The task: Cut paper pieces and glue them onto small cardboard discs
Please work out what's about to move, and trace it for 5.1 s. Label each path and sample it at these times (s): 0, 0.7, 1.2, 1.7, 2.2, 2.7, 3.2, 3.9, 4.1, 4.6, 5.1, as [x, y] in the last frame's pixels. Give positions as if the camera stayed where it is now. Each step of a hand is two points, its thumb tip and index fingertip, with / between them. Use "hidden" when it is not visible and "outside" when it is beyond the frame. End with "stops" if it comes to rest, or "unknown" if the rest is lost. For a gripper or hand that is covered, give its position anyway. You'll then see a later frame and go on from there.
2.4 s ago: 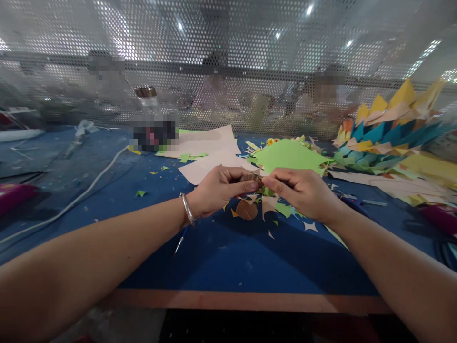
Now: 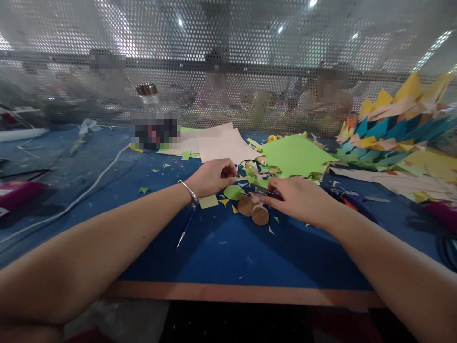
small green paper circle: [233, 192] [233, 176] [246, 179] [253, 176] [254, 178] [256, 176] [256, 180] [259, 179] [259, 179] [257, 189] [256, 188]
dark red thread snips: [270, 194] [277, 207] stops
left hand: [234, 180]/[234, 178] [235, 181]/[236, 169] [248, 175]/[238, 174] [252, 175]/[253, 177] [257, 183]/[257, 181] [256, 182]/[256, 182] [252, 188]/[250, 193] [250, 188]/[248, 190] [246, 184]/[245, 186] [252, 194]/[248, 194] [256, 194]/[251, 195]
right hand: [260, 198]/[275, 198] [261, 189]/[268, 186] [257, 190]/[252, 182] [262, 182]/[264, 186] [262, 182]/[268, 187] [262, 183]/[267, 186] [260, 186]/[266, 190] [267, 186]/[274, 190] [269, 186]/[278, 189] [267, 191]/[270, 194] [264, 188]/[265, 193]

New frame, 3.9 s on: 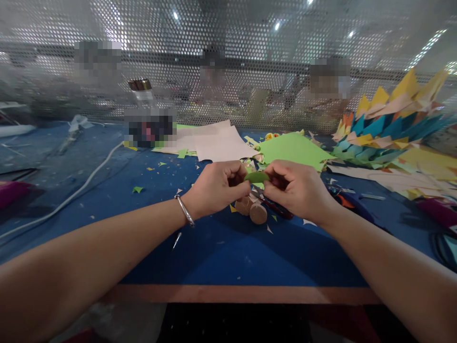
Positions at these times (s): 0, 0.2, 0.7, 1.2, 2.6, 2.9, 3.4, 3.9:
small green paper circle: [256, 177] [257, 178] [254, 188] [254, 186] [254, 179] [254, 179] [251, 181] [251, 181]
left hand: [248, 187]/[246, 189] [244, 183]/[242, 185] [249, 193]/[246, 193] [254, 193]/[249, 194] [258, 188]/[258, 183] [256, 187]/[256, 185] [251, 189]/[251, 190] [260, 193]/[255, 195]
right hand: [265, 185]/[272, 189] [267, 185]/[276, 188] [264, 190]/[268, 193] [262, 187]/[263, 192] [260, 186]/[263, 190] [259, 187]/[262, 191] [255, 185]/[259, 187] [258, 182]/[263, 186]

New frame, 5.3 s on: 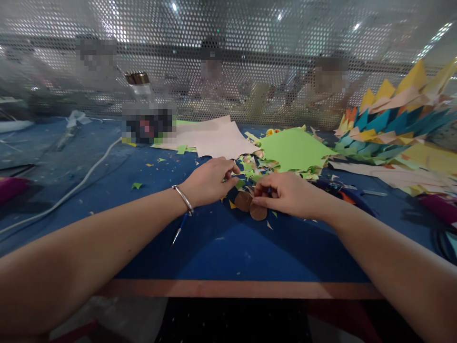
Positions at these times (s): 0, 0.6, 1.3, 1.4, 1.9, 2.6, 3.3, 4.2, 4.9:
small pale pink paper circle: [258, 210] [258, 209] [252, 183] [250, 176] [252, 174] [254, 175] [255, 176] [254, 179] [253, 188]
left hand: [237, 179]/[237, 178] [250, 213]/[249, 205] [250, 181]/[248, 180] [247, 176]/[244, 177] [253, 179]/[259, 174] [257, 181]/[262, 179] [258, 180]/[255, 182] [248, 188]/[247, 189] [252, 191]/[254, 189]
right hand: [253, 201]/[258, 202] [267, 202]/[260, 205] [261, 180]/[260, 180] [261, 181]/[259, 180] [262, 178]/[262, 182] [260, 179]/[262, 181] [259, 179]/[263, 183] [263, 185]/[267, 188] [257, 191]/[264, 193]

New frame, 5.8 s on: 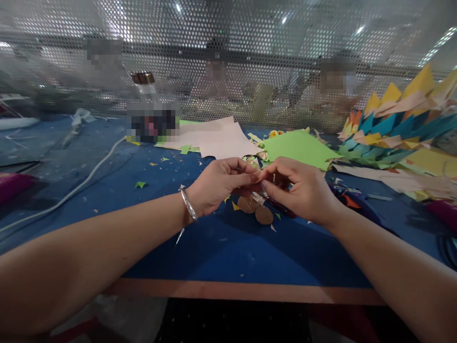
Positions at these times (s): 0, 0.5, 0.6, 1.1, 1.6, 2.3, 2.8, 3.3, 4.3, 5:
small green paper circle: hidden hidden hidden hidden hidden hidden hidden hidden [243, 179] [263, 174]
left hand: [260, 178]/[256, 177] [265, 184]/[259, 178] [263, 184]/[259, 178] [262, 183]/[258, 180] [265, 188]/[260, 180] [263, 185]/[260, 182] [266, 186]/[262, 184] [269, 189]/[262, 195] [237, 182]/[242, 182] [260, 183]/[257, 180]
right hand: [264, 183]/[263, 185] [264, 181]/[268, 183] [264, 181]/[268, 183] [263, 183]/[265, 180] [266, 181]/[268, 183] [265, 182]/[268, 186] [267, 181]/[269, 188] [265, 181]/[268, 187] [261, 176]/[278, 182] [269, 177]/[273, 183]

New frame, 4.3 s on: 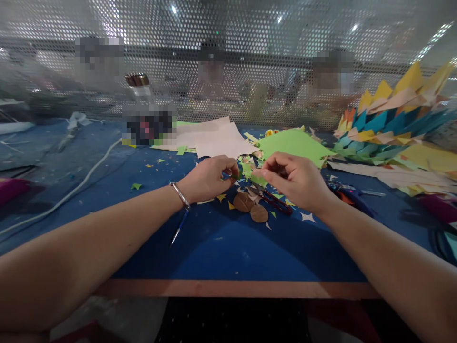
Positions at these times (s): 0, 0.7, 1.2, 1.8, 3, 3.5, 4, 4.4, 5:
small green paper circle: [238, 178] [256, 173] [252, 173] [253, 172] [254, 173] [252, 172] [252, 173] [251, 176] [253, 177]
small pale pink paper circle: [258, 172] [257, 174] [254, 176] [255, 173] [256, 176] [253, 176] [253, 176] [252, 175] [253, 185]
left hand: [232, 182]/[237, 181] [253, 182]/[250, 179] [252, 176]/[243, 169] [252, 175]/[241, 169] [255, 175]/[246, 167] [253, 178]/[242, 171] [251, 177]/[242, 167] [253, 182]/[244, 170] [246, 190]/[247, 184]
right hand: [254, 174]/[271, 180] [262, 176]/[266, 181] [259, 178]/[262, 183] [259, 176]/[264, 181] [261, 180]/[267, 185] [259, 177]/[263, 182] [256, 178]/[260, 183] [257, 177]/[259, 180] [258, 185]/[262, 189]

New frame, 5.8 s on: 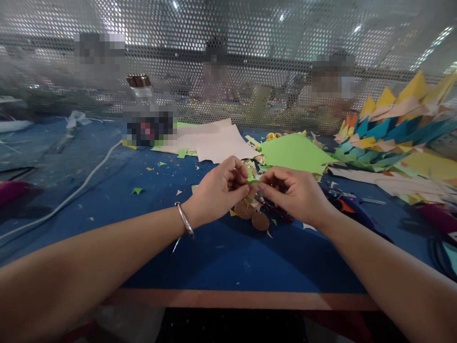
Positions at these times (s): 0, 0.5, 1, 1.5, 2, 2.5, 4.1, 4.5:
small green paper circle: [253, 180] [250, 185] [255, 183] [254, 184] [245, 185] [249, 189] [251, 191] [254, 194]
small pale pink paper circle: [253, 185] [251, 187] [256, 187] [255, 187] [246, 185] [250, 189] [253, 192] [255, 196]
blue hot glue gun: [353, 207] [353, 207] [353, 207] [353, 207] [354, 206] [356, 204] [364, 208] [332, 222]
left hand: [253, 192]/[244, 181] [250, 191]/[241, 183] [258, 190]/[257, 183] [250, 192]/[257, 190] [247, 186]/[241, 183] [247, 189]/[245, 187] [246, 191]/[246, 190] [246, 194]/[248, 194]
right hand: [257, 188]/[260, 191] [260, 185]/[260, 194] [260, 182]/[265, 191] [258, 182]/[265, 191] [279, 163]/[283, 170] [357, 216]/[370, 218] [337, 216]/[338, 229] [308, 228]/[311, 253]

